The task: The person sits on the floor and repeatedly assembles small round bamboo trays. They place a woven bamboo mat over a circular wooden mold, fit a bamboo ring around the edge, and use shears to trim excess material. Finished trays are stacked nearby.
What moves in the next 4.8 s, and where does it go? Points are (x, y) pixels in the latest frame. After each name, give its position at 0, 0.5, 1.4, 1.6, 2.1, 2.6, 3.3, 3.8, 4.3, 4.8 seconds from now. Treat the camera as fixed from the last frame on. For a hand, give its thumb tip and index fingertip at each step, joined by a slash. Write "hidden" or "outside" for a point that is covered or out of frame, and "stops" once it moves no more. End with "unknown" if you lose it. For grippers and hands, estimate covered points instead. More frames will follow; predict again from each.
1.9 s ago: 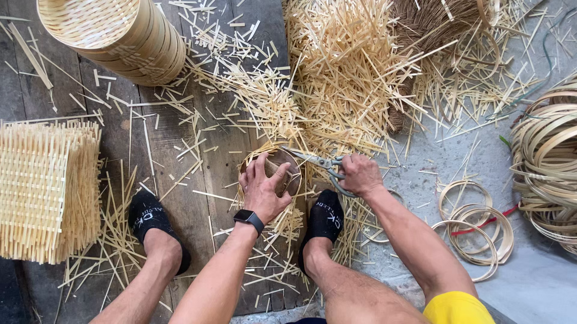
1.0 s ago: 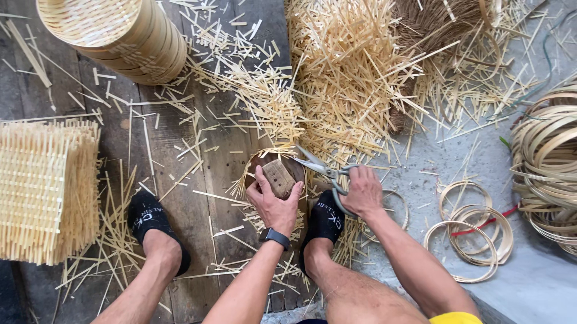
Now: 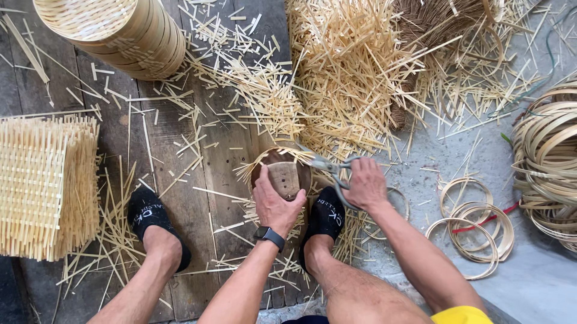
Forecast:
metal shears: (332, 168) (322, 164) (322, 157) (328, 158) (325, 157) (319, 156) (351, 145) (359, 141) stops
left hand: (302, 193)/(262, 165) (295, 198)/(269, 158) (276, 202)/(293, 162) (293, 199)/(281, 161) (279, 200)/(292, 174) (290, 192)/(278, 152) (285, 187)/(276, 148) (286, 158)/(282, 154) (285, 156)/(281, 152) (256, 183)/(252, 180)
right hand: (339, 181)/(355, 170) (335, 172)/(346, 163) (334, 166)/(343, 160) (344, 166)/(349, 160) (334, 164)/(347, 154) (331, 168)/(343, 156) (350, 162)/(360, 161) (307, 173)/(307, 171) (306, 171)/(308, 171) (304, 181)/(307, 181)

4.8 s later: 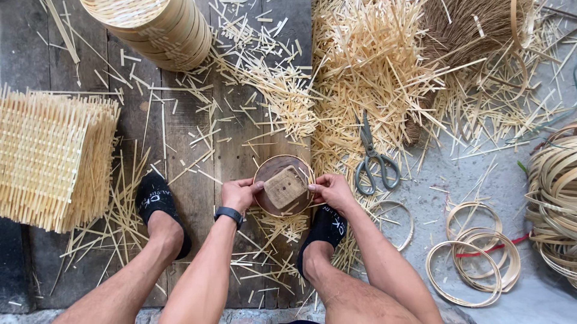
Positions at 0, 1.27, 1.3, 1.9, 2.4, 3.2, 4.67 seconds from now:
round wooden mold with block handle: (284, 186) (305, 178) (305, 178) (374, 165) (371, 168) (371, 168) (278, 196)
small round bamboo tray: (284, 185) (298, 163) (299, 163) (257, 168) (259, 108) outside outside
woven bamboo mat: (36, 160) (36, 160) (36, 160) (36, 160) (36, 160) (36, 160) (241, 154)
left hand: (262, 183)/(259, 180) (289, 166)/(286, 155) (290, 165)/(287, 154) (241, 145)/(230, 142) (242, 142)/(258, 135) (140, 20)/(150, 16) (233, 204)/(240, 182)
right hand: (310, 185)/(313, 186) (298, 185)/(311, 169) (298, 185)/(311, 169) (360, 174)/(392, 149) (360, 177)/(389, 151) (361, 177)/(389, 153) (328, 169)/(311, 168)

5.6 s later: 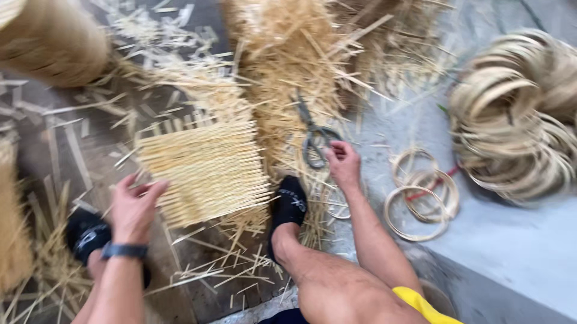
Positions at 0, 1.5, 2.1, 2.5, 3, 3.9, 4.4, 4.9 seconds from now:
woven bamboo mat: (206, 173) (219, 168) stops
thin bamboo ring: hidden (274, 244) (189, 155) (232, 195) (239, 211) (219, 164) (220, 162) (223, 162)
left hand: (163, 185)/(137, 177) (176, 187)/(214, 223) (133, 179)/(146, 185) (158, 163)/(171, 183) (193, 165)/(184, 193) (186, 171)/(177, 166) (187, 168)/(177, 164) (190, 168)/(182, 164)
right hand: (325, 155)/(330, 147) (213, 225)/(223, 217) (288, 141)/(282, 169) (276, 131)/(273, 160) (254, 148)/(283, 169) (252, 147)/(251, 140) stops

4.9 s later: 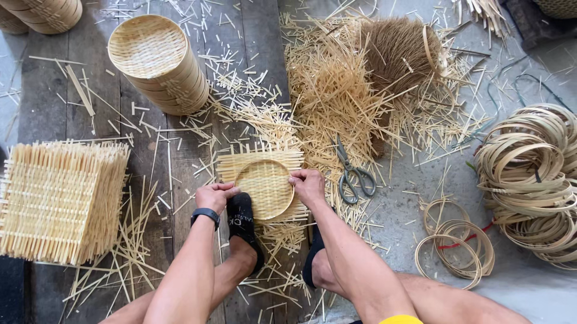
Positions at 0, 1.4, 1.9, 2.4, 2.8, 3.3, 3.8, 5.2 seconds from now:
metal shears: (348, 167) (348, 167) (348, 167) (348, 167) (342, 171) (331, 181) (322, 198) (309, 184)
woven bamboo mat: (262, 184) (261, 182) (264, 183) (270, 199) (259, 194) (266, 185) stops
left hand: (237, 190)/(231, 185) (256, 155)/(258, 156) (259, 156)/(258, 161) (263, 224)/(267, 217) (280, 207)/(249, 183) (281, 202)/(272, 173) (279, 205)/(259, 172) (279, 203)/(257, 168)
right hand: (291, 179)/(292, 174) (260, 184)/(259, 163) (279, 147)/(273, 154) (366, 193)/(369, 187) (346, 197)/(356, 184) (319, 196)/(323, 196) (314, 206)/(329, 202) (319, 193)/(328, 183)

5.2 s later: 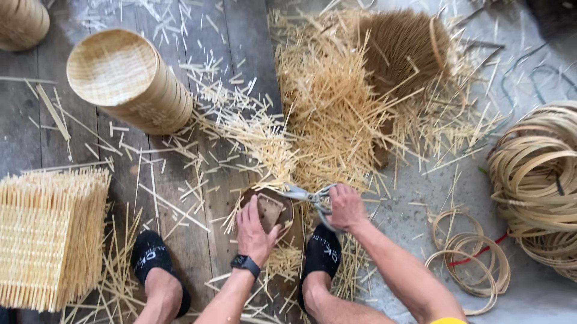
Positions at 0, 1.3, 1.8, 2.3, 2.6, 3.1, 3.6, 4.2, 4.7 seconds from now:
metal shears: (313, 197) (304, 194) (306, 194) (316, 195) (309, 191) (311, 194) (360, 179) (352, 178) (352, 178)
round wooden mold with block handle: (268, 211) (271, 212) (270, 210) (271, 212) (274, 215) (273, 213) (277, 224) stops
woven bamboo mat: (266, 209) (269, 211) (268, 208) (270, 211) (273, 214) (272, 213) (276, 221) (278, 222) (273, 224)
left hand: (278, 227)/(252, 193) (274, 239)/(280, 201) (282, 229)/(268, 190) (276, 234)/(271, 192) (270, 235)/(284, 198) (282, 238)/(290, 208) (269, 202)/(249, 190) (273, 196)/(268, 192) (246, 228)/(242, 225)
right hand: (323, 208)/(332, 197) (322, 204)/(329, 193) (325, 200)/(332, 197) (335, 200)/(339, 196) (332, 197)/(335, 193) (328, 198)/(335, 193) (352, 206)/(364, 200) (300, 213)/(303, 215) (299, 226)/(303, 227)

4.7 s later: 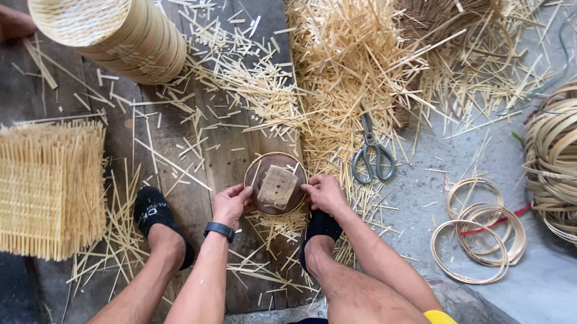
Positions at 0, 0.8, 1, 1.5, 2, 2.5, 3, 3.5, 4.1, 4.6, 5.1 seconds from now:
round wooden mold with block handle: (276, 184) (275, 174) (273, 177) (285, 180) (364, 162) (362, 163) (362, 164) (362, 168) (268, 170) (265, 175) hidden
woven bamboo mat: (276, 184) (274, 174) (271, 178) (275, 164) (242, 168) (176, 51) outside outside outside stops
woven bamboo mat: (30, 196) (30, 196) (30, 196) (30, 196) (30, 196) (30, 196) (30, 196) (30, 196) (30, 196) (17, 196) (254, 171)
left hand: (248, 187)/(245, 183) (263, 192)/(267, 194) (256, 189)/(257, 188) (256, 173)/(259, 167) (266, 168)/(241, 151) (169, 100)/(186, 95) (85, 29)/(98, 21) (98, 60)/(93, 17) (231, 165)/(224, 154) (57, 202)/(21, 197) (248, 211)/(253, 198)
right hand: (303, 186)/(307, 187) (295, 187)/(298, 187) (300, 183)/(307, 173) (286, 183)/(283, 178) (350, 171)/(381, 148) (350, 174)/(378, 150) (350, 177)/(379, 152) (349, 175)/(382, 152) (276, 170)/(278, 165) (302, 178)/(299, 184) (312, 164)/(298, 163)

